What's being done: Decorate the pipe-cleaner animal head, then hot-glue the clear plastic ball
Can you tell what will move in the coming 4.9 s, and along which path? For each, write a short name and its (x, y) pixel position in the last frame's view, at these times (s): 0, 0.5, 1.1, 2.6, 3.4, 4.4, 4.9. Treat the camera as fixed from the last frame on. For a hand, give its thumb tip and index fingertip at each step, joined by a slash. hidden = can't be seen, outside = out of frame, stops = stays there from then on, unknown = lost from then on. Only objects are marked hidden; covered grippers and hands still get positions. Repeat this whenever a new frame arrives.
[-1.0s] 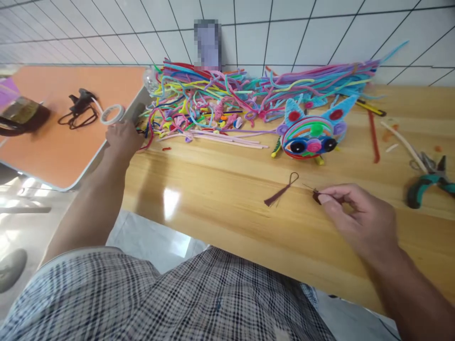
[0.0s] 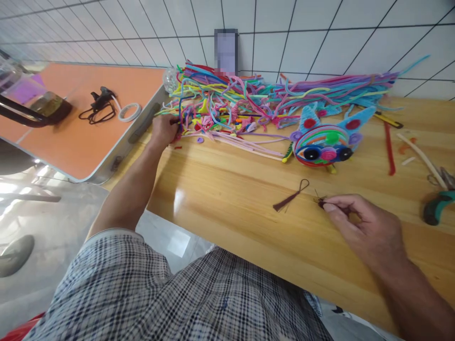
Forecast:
dark purple tassel: (321, 202) (326, 203) (318, 199) (315, 214) hidden (366, 233) (365, 233)
left hand: (177, 127)/(181, 123) (216, 126)/(214, 126) (314, 203)/(306, 212) (330, 200)/(312, 198) (327, 191)/(318, 201) (424, 212)/(433, 218) (424, 212)/(425, 219)
right hand: (326, 206)/(323, 205) (326, 202)/(325, 202) (321, 206)/(318, 208) outside unknown

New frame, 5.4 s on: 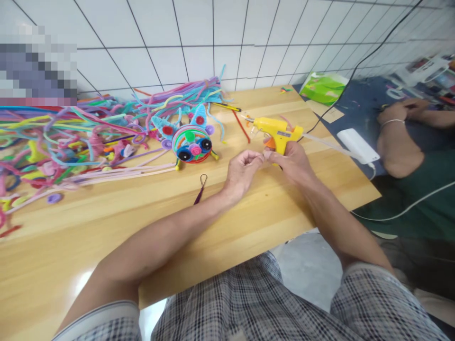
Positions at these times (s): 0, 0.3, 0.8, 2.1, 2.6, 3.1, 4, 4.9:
dark purple tassel: (260, 181) (266, 176) (275, 166) (243, 181) stops
yellow hot glue gun: (277, 131) (280, 131) (275, 134) (283, 157) (281, 159) (281, 160) (281, 160) (288, 153)
left hand: (262, 157)/(262, 162) (262, 158)/(263, 162) (256, 157)/(257, 160) (245, 150)/(244, 155) (246, 150)/(246, 152) (247, 152)/(247, 153) stops
right hand: (260, 153)/(265, 146) (260, 153)/(266, 145) (261, 149)/(263, 146) (274, 166)/(272, 166) (273, 167)/(273, 169) (273, 168)/(273, 168) (273, 169)/(274, 168) (278, 161)/(276, 161)

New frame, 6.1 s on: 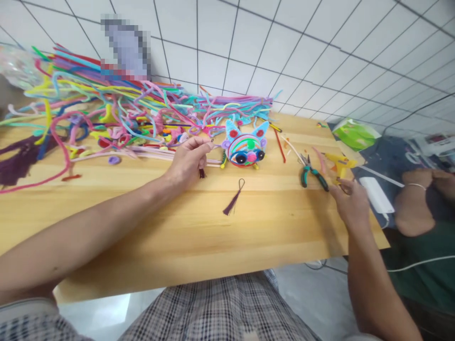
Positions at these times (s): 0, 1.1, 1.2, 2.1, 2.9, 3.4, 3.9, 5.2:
dark purple tassel: (202, 172) hidden hidden hidden hidden hidden (239, 172) (240, 171)
pipe-cleaner animal head: (245, 150) (246, 151) (251, 150) (262, 159) stops
left hand: (215, 147)/(208, 146) (223, 152)/(221, 154) (225, 152)/(225, 154) (246, 163)/(247, 169) (243, 166)/(249, 172) (245, 167)/(250, 170) (246, 168)/(251, 167) (248, 166)/(248, 167)
right hand: (328, 184)/(335, 185) (247, 162)/(259, 140) (251, 161)/(264, 141) (257, 176)/(273, 155) (256, 176)/(272, 155) stops

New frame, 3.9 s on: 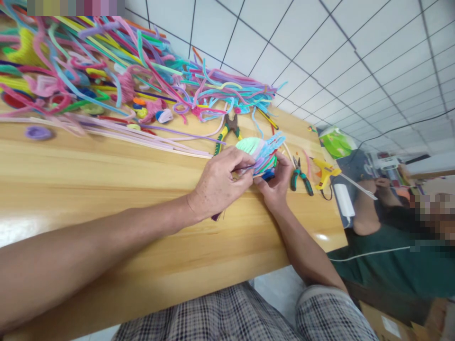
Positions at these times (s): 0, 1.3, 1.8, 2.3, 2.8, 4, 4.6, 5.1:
left hand: (246, 169)/(254, 168) (250, 166)/(250, 169) (246, 165)/(248, 168) (248, 163)/(248, 167) (247, 163)/(248, 167) (246, 164)/(247, 167) (247, 166)/(251, 158) (256, 159)/(244, 161)

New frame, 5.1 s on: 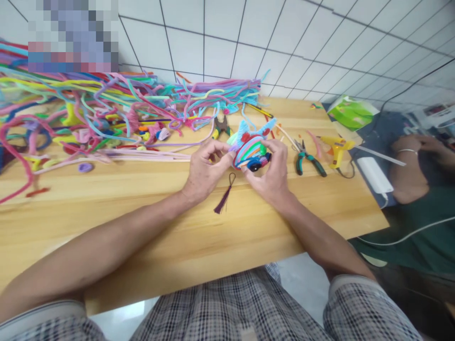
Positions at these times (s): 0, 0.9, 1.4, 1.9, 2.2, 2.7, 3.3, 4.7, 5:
dark purple tassel: hidden hidden hidden hidden (230, 176) (229, 178) (228, 175) (224, 141) (210, 153)
pipe-cleaner animal head: (250, 151) (246, 155) (248, 161) (252, 164) (251, 164) (252, 164) (251, 162) (250, 124) (234, 129)
left hand: (238, 150)/(231, 155) (238, 158)/(238, 160) (240, 167)/(242, 171) (248, 177)/(250, 175) (245, 174)/(249, 170) (245, 175)/(248, 173) (242, 177)/(246, 154) (205, 123)/(200, 127) (199, 119)/(198, 127)
right hand: (243, 166)/(260, 141) (239, 159)/(240, 155) (235, 171)/(245, 165) (244, 178)/(254, 173) (249, 177)/(253, 173) (246, 178)/(255, 172) (252, 171)/(252, 168) (245, 138)/(264, 116) (231, 141)/(251, 122)

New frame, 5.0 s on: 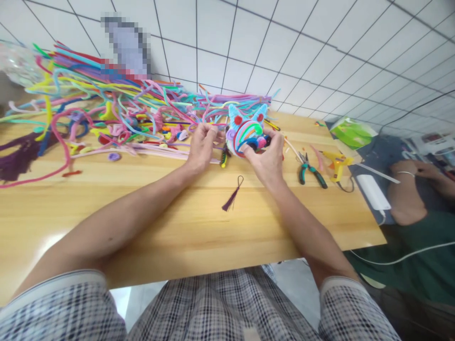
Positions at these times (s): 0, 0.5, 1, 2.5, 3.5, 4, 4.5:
left hand: (216, 125)/(214, 132) (220, 126)/(214, 134) (220, 130)/(216, 135) (222, 134)/(215, 140) (211, 146)/(207, 150) (216, 148)/(209, 151) (215, 151)/(211, 151)
right hand: (242, 147)/(262, 131) (236, 149)/(256, 136) (238, 152)/(255, 139) (245, 169)/(261, 145) stops

